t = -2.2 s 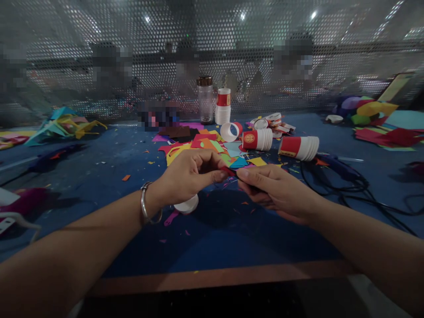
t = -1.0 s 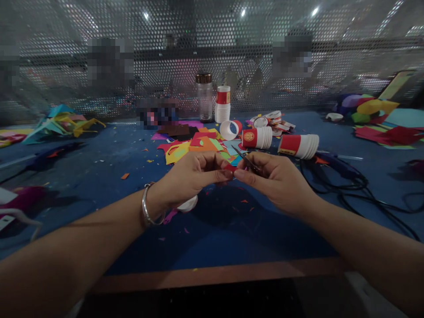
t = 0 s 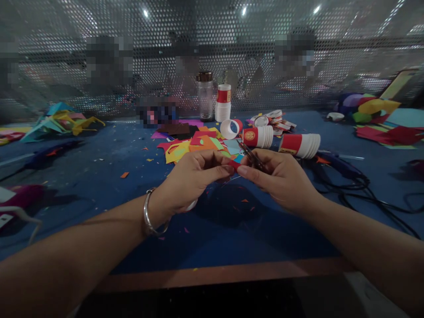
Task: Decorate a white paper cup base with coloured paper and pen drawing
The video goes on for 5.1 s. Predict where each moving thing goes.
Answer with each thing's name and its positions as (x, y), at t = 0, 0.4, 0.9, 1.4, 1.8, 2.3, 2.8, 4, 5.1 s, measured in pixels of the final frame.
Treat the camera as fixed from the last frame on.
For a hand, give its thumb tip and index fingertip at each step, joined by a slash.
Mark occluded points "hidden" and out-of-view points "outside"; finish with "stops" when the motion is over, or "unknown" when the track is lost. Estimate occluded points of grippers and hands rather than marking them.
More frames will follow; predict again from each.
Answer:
dark metal thread snips: (252, 157) (240, 160) (239, 164) (239, 164) (239, 166) (240, 166) (240, 166) (242, 164) (241, 168)
red paper piece: (234, 165) (226, 159) (230, 161) (231, 162) (231, 162) (231, 163) (232, 162) (231, 159) (234, 163)
left hand: (243, 171)/(233, 170) (228, 162)/(222, 161) (234, 165)/(229, 165) (233, 166)/(230, 167) (233, 165)/(229, 165) (232, 168)/(228, 167) (235, 167)/(228, 166) (233, 162)/(225, 163) (239, 168)/(233, 166)
right hand: (231, 172)/(242, 174) (237, 161)/(252, 181) (233, 167)/(245, 183) (233, 168)/(246, 185) (234, 169)/(249, 186) stops

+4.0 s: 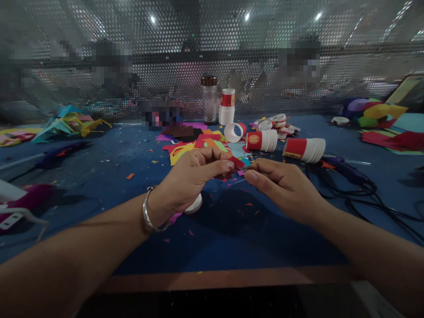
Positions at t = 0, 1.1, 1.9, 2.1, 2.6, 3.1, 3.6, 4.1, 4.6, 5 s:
red paper piece: (237, 163) (241, 167) (242, 168) (242, 167) (239, 162) (239, 163) (239, 164) (242, 167) (245, 169) (247, 169)
left hand: (239, 166)/(231, 167) (245, 172)/(239, 170) (248, 172)/(240, 171) (249, 173)/(240, 172) (244, 165)/(236, 168) (241, 165)/(235, 167) (243, 167)/(236, 168) (246, 171)/(241, 171) (247, 173)/(239, 171) (248, 173)/(240, 171)
right hand: (241, 172)/(258, 189) (242, 174)/(257, 191) (245, 174)/(260, 192) (244, 174)/(256, 191) (244, 171)/(259, 189) (241, 173)/(253, 189) (241, 174)/(253, 190) (242, 175)/(249, 189) (245, 179)/(254, 191) (246, 179)/(255, 191)

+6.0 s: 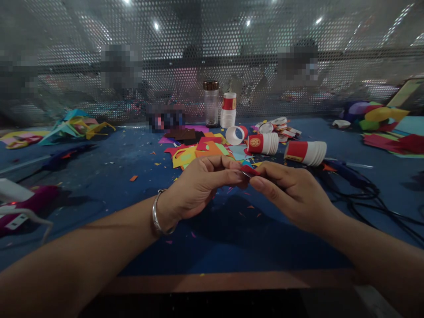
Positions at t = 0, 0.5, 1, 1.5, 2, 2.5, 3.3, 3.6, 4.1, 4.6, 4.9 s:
dark metal thread snips: (247, 176) (246, 173) (247, 173) (247, 175) (259, 164) (265, 166) (256, 166) (246, 169) (247, 171) (249, 170) (245, 174)
red paper piece: (248, 170) (246, 167) (245, 166) (246, 167) (244, 172) (244, 174) (239, 165) (239, 163) (239, 163) (238, 161) (244, 167)
left hand: (250, 176)/(241, 174) (246, 172)/(236, 172) (246, 171)/(237, 171) (247, 168)/(239, 169) (242, 172)/(237, 170) (248, 179)/(240, 175) (244, 172)/(234, 170) (246, 169)/(234, 167) (243, 168)/(235, 166) (244, 166)/(234, 167) (248, 173)/(238, 171)
right hand: (247, 179)/(257, 194) (246, 177)/(256, 192) (246, 177)/(253, 191) (246, 178)/(255, 190) (245, 171)/(257, 181) (246, 176)/(253, 181) (242, 173)/(252, 180) (245, 172)/(248, 184) (243, 175)/(246, 185) stops

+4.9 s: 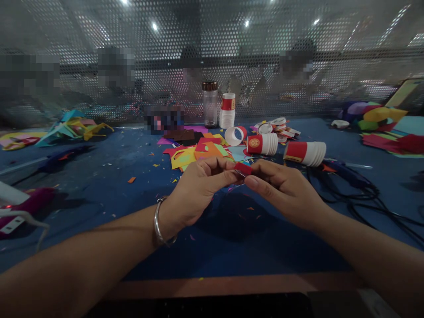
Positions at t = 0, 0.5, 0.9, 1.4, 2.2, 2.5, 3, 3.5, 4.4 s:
left hand: (248, 175)/(237, 173) (249, 178)/(239, 176) (255, 180)/(243, 177) (252, 182)/(243, 177) (253, 181)/(241, 178) (251, 179)/(239, 176) (251, 180)/(241, 176) (250, 180)/(242, 175) (248, 177)/(234, 170)
right hand: (241, 178)/(246, 188) (243, 181)/(252, 193) (246, 183)/(252, 195) (246, 184)/(257, 198) (246, 184)/(258, 199) (246, 181)/(258, 197) (248, 181)/(261, 198) (247, 181)/(259, 199) (246, 179)/(257, 196)

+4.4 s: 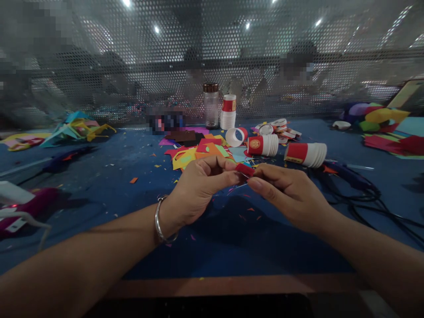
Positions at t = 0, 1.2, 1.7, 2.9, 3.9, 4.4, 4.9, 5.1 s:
dark metal thread snips: (246, 176) (245, 177) (245, 177) (245, 177) (242, 189) (239, 199) stops
red paper piece: (244, 170) (246, 170) (245, 169) (245, 168) (212, 153) (219, 165) (228, 180) (218, 182)
left hand: (247, 177)/(234, 171) (254, 179)/(236, 177) (248, 177)/(237, 179) (249, 176)/(237, 178) (216, 155)/(211, 158) (224, 171)/(222, 161) (225, 186)/(229, 182) (214, 184)/(220, 184)
right hand: (245, 180)/(257, 196) (244, 179)/(263, 197) (244, 180)/(259, 197) (244, 179)/(251, 194) (236, 192)/(248, 197) (240, 184)/(245, 183) (237, 182)/(239, 191) (238, 182)/(241, 191)

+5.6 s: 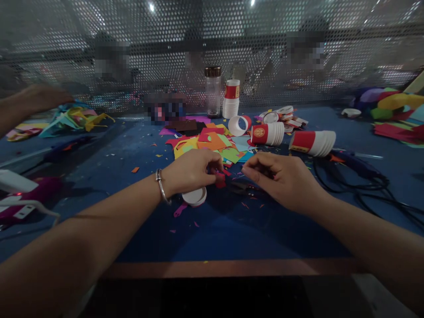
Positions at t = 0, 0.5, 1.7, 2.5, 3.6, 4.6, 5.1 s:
small red paper scrap: (226, 173) (226, 173) (226, 173) (215, 172) (231, 169) (243, 168) (232, 170)
left hand: (220, 177)/(219, 176) (218, 176)/(221, 176) (218, 172)/(219, 168) (212, 167)/(217, 167) (236, 177)/(241, 152) (253, 176)/(242, 172) (235, 173)/(232, 173)

